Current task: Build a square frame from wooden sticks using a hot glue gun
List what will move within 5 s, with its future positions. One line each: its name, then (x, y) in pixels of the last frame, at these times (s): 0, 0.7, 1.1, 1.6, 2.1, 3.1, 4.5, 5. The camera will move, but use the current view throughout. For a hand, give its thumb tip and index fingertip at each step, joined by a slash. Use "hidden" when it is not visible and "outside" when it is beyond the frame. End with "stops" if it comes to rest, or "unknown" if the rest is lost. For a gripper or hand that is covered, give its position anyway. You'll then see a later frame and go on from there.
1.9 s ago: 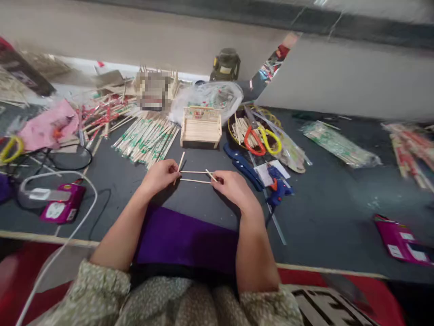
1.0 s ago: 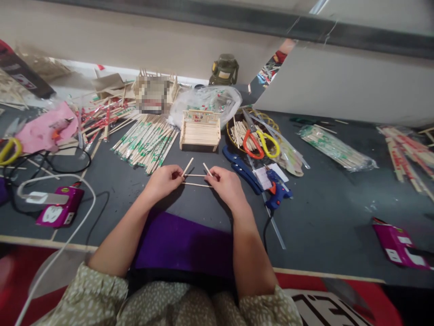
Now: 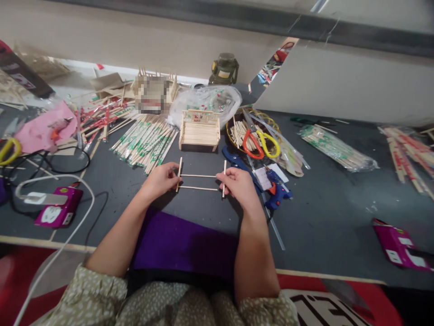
short wooden stick: (224, 178) (203, 172) (198, 185) (202, 177) (204, 171) (206, 171) (219, 174) (204, 171)
right hand: (216, 174)/(220, 179) (203, 173)/(202, 178) (197, 189)/(197, 192) (198, 180)/(197, 182) (203, 171)/(203, 176) (206, 173)/(205, 178) (215, 175)/(213, 175) (204, 171)/(202, 175)

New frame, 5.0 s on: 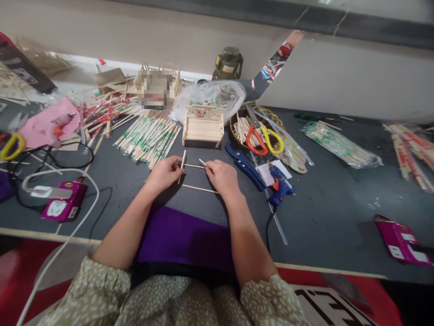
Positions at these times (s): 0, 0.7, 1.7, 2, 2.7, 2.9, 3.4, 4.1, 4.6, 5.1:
short wooden stick: (182, 168) (176, 161) (182, 172) (182, 173) (183, 171) (184, 173) (184, 176) (184, 169) (184, 169) (184, 172)
short wooden stick: (207, 167) (195, 184) (221, 182) (217, 181) (222, 177) (218, 178) (207, 182) (215, 172) (214, 173) (218, 182)
left hand: (183, 170)/(184, 165) (177, 166)/(177, 160) (185, 176)/(185, 168) (184, 177)/(185, 169) (185, 175)/(186, 167) (185, 177)/(187, 168) (185, 181)/(187, 170) (186, 174)/(185, 163) (185, 175)/(185, 163) (186, 177)/(185, 167)
right hand: (207, 167)/(205, 171) (196, 186)/(197, 191) (216, 173)/(221, 181) (213, 172)/(217, 181) (219, 166)/(224, 178) (215, 168)/(220, 179) (203, 175)/(207, 184) (212, 164)/(215, 172) (212, 164)/(215, 172) (214, 174)/(218, 182)

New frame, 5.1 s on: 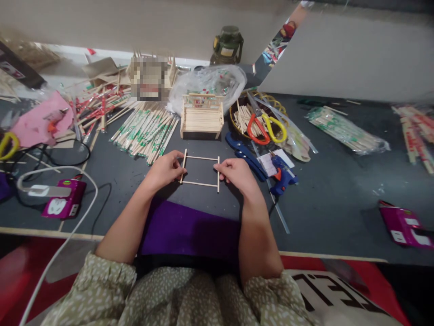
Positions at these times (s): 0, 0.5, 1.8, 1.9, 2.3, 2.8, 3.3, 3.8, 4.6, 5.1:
short wooden stick: (218, 174) (220, 173) (219, 174) (219, 174) (219, 174) (218, 175) (220, 173) (225, 168) stops
left hand: (186, 171)/(185, 160) (184, 172)/(183, 161) (183, 168)/(181, 161) (183, 168)/(181, 161) (184, 166)/(181, 162) (182, 169)/(182, 163) (182, 170)/(181, 164) (181, 167)/(177, 170) stops
right hand: (215, 166)/(219, 174) (216, 165)/(221, 173) (218, 164)/(222, 172) (217, 164)/(222, 172) (217, 164)/(221, 173) (216, 168)/(220, 175) (216, 166)/(221, 173) (204, 158)/(201, 161) (204, 154)/(202, 158) (204, 154)/(202, 159)

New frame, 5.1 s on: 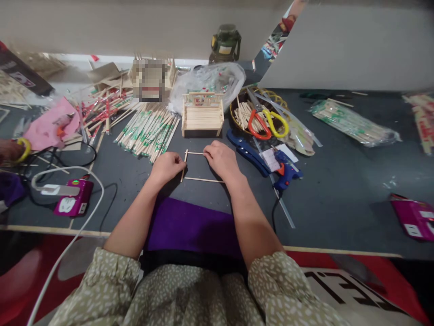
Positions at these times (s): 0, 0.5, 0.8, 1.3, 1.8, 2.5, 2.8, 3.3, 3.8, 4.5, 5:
right hand: (205, 152)/(204, 156) (199, 180)/(201, 181) (198, 178)/(199, 181) (197, 178)/(199, 183) (198, 178)/(199, 182) (205, 153)/(204, 157) (206, 151)/(203, 156) (207, 151)/(203, 156) (208, 151)/(203, 156) (209, 151)/(203, 156) (205, 155)/(202, 158)

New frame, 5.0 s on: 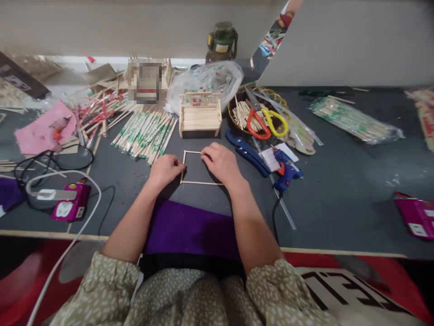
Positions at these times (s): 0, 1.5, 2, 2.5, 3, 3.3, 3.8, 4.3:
left hand: (184, 166)/(180, 171) (184, 165)/(180, 171) (184, 165)/(180, 170) (186, 164)/(179, 172) (178, 153)/(173, 162) (182, 160)/(177, 168) (187, 166)/(179, 172) (187, 166)/(179, 172)
right hand: (203, 156)/(200, 160) (191, 182)/(192, 184) (190, 181)/(193, 183) (229, 156)/(233, 165) (225, 165)/(230, 173) (222, 165)/(230, 174) (219, 165)/(226, 174) (219, 165)/(226, 174)

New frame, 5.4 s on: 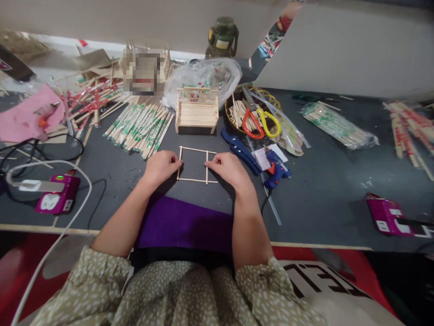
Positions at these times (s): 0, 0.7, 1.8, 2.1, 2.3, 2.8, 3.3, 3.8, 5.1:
short wooden stick: (207, 168) (222, 169) (217, 169) (218, 168) (218, 167) hidden hidden hidden (220, 167)
left hand: (181, 162)/(177, 168) (177, 161)/(173, 166) (178, 161)/(175, 167) (178, 162)/(175, 167) (178, 162)/(175, 167) (179, 158)/(175, 162) (179, 159)/(175, 163) (179, 159)/(175, 163) (199, 182)/(194, 178)
right hand: (206, 163)/(215, 170) (222, 165)/(227, 171) (215, 163)/(222, 170) (216, 162)/(221, 170) (217, 160)/(220, 167) (202, 150)/(198, 153) (205, 149)/(201, 154) (205, 148)/(200, 152) (217, 165)/(222, 173)

